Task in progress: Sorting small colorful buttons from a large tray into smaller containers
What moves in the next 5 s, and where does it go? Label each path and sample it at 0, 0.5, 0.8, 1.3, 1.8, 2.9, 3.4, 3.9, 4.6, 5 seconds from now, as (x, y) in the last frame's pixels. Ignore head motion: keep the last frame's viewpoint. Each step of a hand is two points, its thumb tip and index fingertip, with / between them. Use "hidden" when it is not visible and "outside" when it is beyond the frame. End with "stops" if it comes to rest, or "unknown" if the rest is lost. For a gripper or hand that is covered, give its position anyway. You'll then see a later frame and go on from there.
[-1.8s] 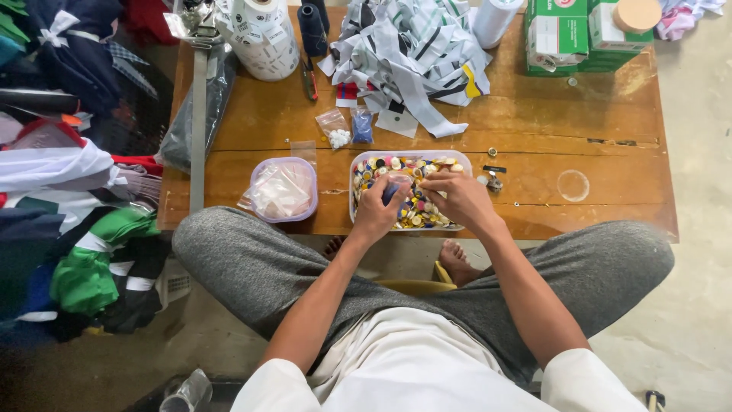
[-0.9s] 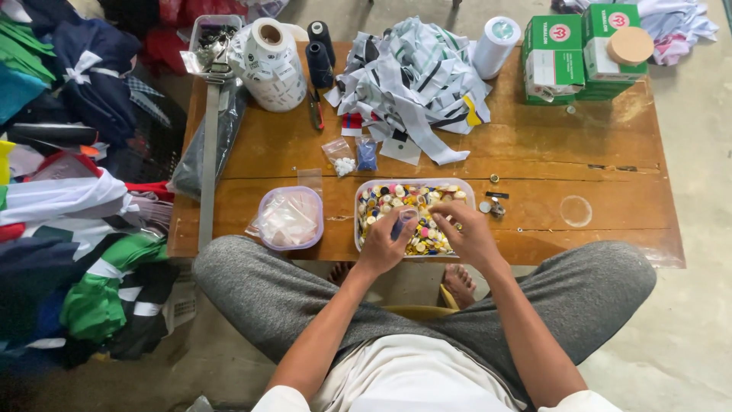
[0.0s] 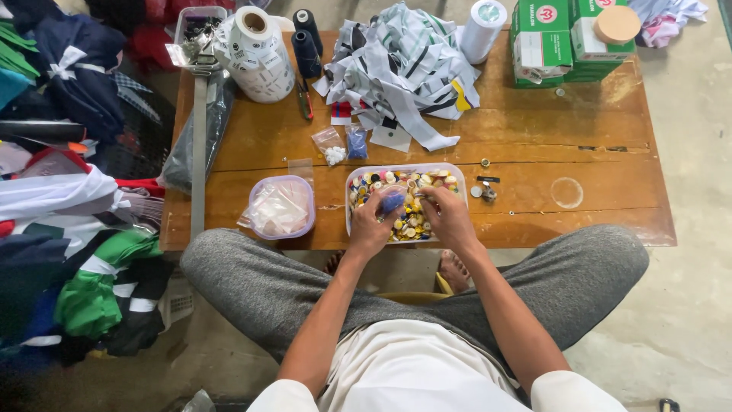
small clear plastic bag of blue buttons: (392, 200) (390, 202) (386, 202) (385, 205) (386, 205) (389, 201) (383, 198) (378, 194) (386, 204) (398, 212)
left hand: (404, 208)/(395, 192) (403, 207)/(394, 201) (403, 204)/(392, 203) (398, 198)/(397, 203) (396, 197)/(392, 206) (406, 208)/(390, 194) (397, 203)/(385, 184) (393, 196)/(380, 190) (402, 200)/(391, 197) (420, 216)/(408, 204)
right hand: (422, 202)/(417, 192) (427, 199)/(422, 190) (422, 205)/(421, 195) (425, 200)/(418, 192) (421, 201)/(416, 194) (429, 197)/(422, 189) (436, 190)/(428, 181) (418, 203)/(414, 197) (426, 192)/(426, 185) (413, 198)/(410, 193)

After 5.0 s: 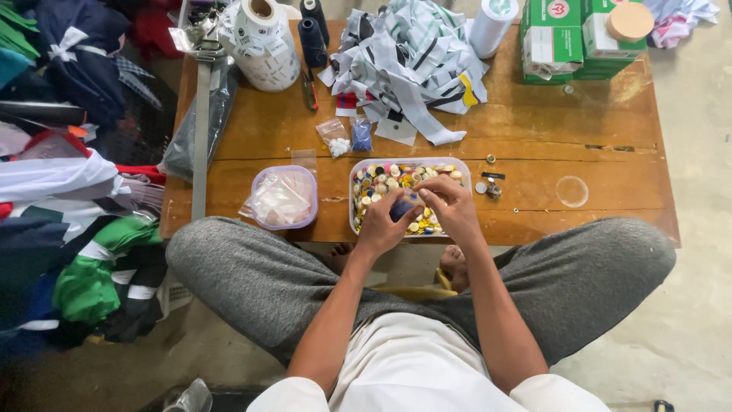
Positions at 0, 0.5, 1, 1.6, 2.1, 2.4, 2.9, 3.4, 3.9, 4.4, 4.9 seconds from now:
small clear plastic bag of blue buttons: (404, 205) (390, 197) (388, 191) (388, 188) (386, 192) (385, 192) (388, 193) (388, 196) (398, 204) stops
left hand: (425, 209)/(414, 197) (404, 188)/(400, 185) (401, 193)/(392, 182) (398, 195)/(389, 179) (396, 196)/(388, 180) (396, 196)/(389, 180) (398, 196)/(392, 180) (400, 194)/(393, 189) (419, 204)/(409, 188) stops
right hand: (419, 191)/(416, 186) (416, 229)/(420, 198) (426, 187)/(422, 175) (439, 187)/(429, 168) (435, 197)/(430, 170) (432, 190)/(429, 170) (421, 199)/(423, 179) (422, 193)/(423, 183) (421, 193)/(424, 180) (432, 186)/(436, 174) (416, 191)/(419, 180)

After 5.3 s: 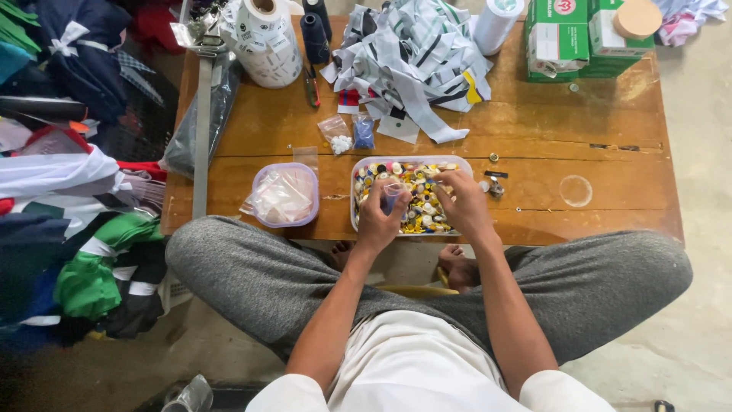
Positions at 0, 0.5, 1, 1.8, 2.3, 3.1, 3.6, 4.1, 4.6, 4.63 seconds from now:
small clear plastic bag of blue buttons: (391, 196) (399, 193) (396, 190) (390, 190) (392, 192) (397, 199) (402, 203) (404, 201) (380, 181) (377, 179)
left hand: (410, 194)/(400, 189) (412, 205)/(396, 179) (409, 200)/(396, 185) (405, 193)/(397, 187) (408, 195)/(400, 186) (419, 199)/(406, 194) (421, 203)/(414, 194) (423, 203)/(417, 190) (391, 190)/(382, 173) (391, 189)/(379, 173)
right hand: (434, 188)/(433, 177) (420, 207)/(411, 190) (443, 176)/(434, 169) (447, 193)/(435, 188) (440, 214)/(433, 203) (430, 196)/(428, 185) (431, 196)/(430, 186) (424, 187)/(425, 175) (423, 195)/(417, 186) (418, 200)/(412, 190)

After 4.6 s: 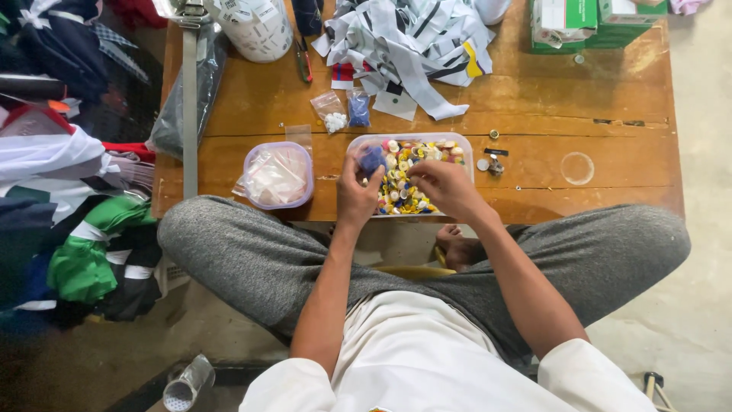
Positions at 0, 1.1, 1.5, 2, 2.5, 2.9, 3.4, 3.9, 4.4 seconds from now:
small clear plastic bag of blue buttons: (371, 159) (381, 168) (394, 183) (400, 188) (393, 184) (391, 174) (393, 174) (393, 168) (382, 155)
left hand: (385, 169)/(372, 152) (392, 173)/(387, 168) (412, 181)/(406, 174) (419, 190)/(413, 186) (410, 182)/(407, 179) (406, 174)/(402, 163) (407, 174)/(403, 163) (408, 185)/(389, 162) (394, 167)/(388, 144)
right hand: (413, 180)/(407, 170) (419, 187)/(418, 180) (420, 177)/(420, 167) (414, 179)/(409, 174) (307, 411)/(235, 398) (348, 364)/(296, 374) (353, 351)/(327, 372) (367, 297)/(351, 301) (425, 202)/(431, 187)

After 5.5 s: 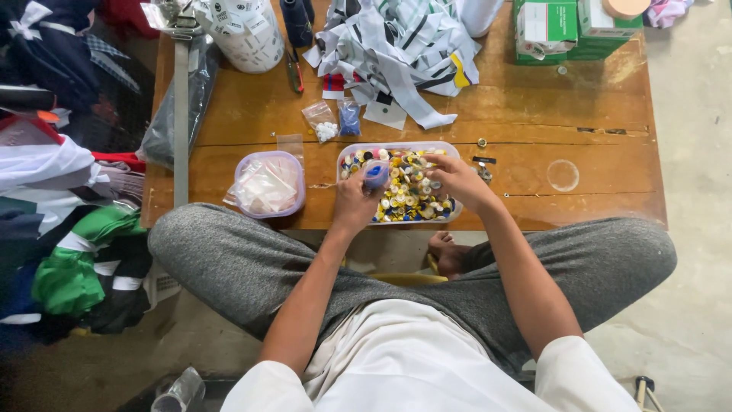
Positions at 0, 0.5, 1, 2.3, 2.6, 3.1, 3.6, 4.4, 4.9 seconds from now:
small clear plastic bag of blue buttons: (375, 175) (374, 177) (373, 178) (379, 182) (379, 182) (386, 187) (390, 186) stops
left hand: (393, 181)/(383, 182) (394, 183)/(384, 183) (396, 185)/(387, 172) (403, 186)/(392, 172) (401, 184)/(390, 178) (406, 191)/(398, 179) (409, 190)/(405, 184) (406, 194)/(402, 187) (408, 196)/(403, 182)
right hand: (432, 175)/(423, 155) (435, 170)/(426, 165) (421, 167)/(416, 161) (419, 181)/(409, 168) (418, 176)/(416, 164) (413, 174)/(409, 166) (409, 175)/(409, 165) (401, 186)/(396, 178) (401, 187)/(396, 173)

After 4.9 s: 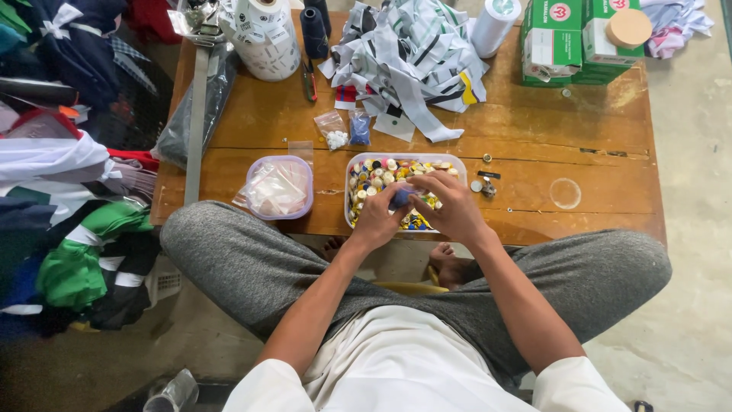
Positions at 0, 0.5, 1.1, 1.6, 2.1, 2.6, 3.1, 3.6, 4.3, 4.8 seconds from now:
small clear plastic bag of blue buttons: (401, 198) (402, 195) (404, 195) (403, 197) (401, 200) (406, 196) (402, 200) (400, 189) (359, 179) (368, 182)
left hand: (416, 206)/(412, 192) (411, 207)/(408, 190) (421, 212)/(408, 187) (417, 210)/(409, 193) (414, 208)/(407, 200) (419, 210)/(414, 196) (418, 211)/(416, 192) (413, 204)/(407, 186) (382, 175)/(363, 174) (391, 181)/(373, 177)
right hand: (411, 196)/(407, 181) (407, 195)/(407, 178) (420, 188)/(415, 172) (415, 194)/(411, 180) (412, 197)/(408, 193) (415, 195)/(412, 192) (415, 197)/(415, 193) (429, 172)/(425, 161) (397, 211)/(394, 208) (419, 191)/(414, 175)

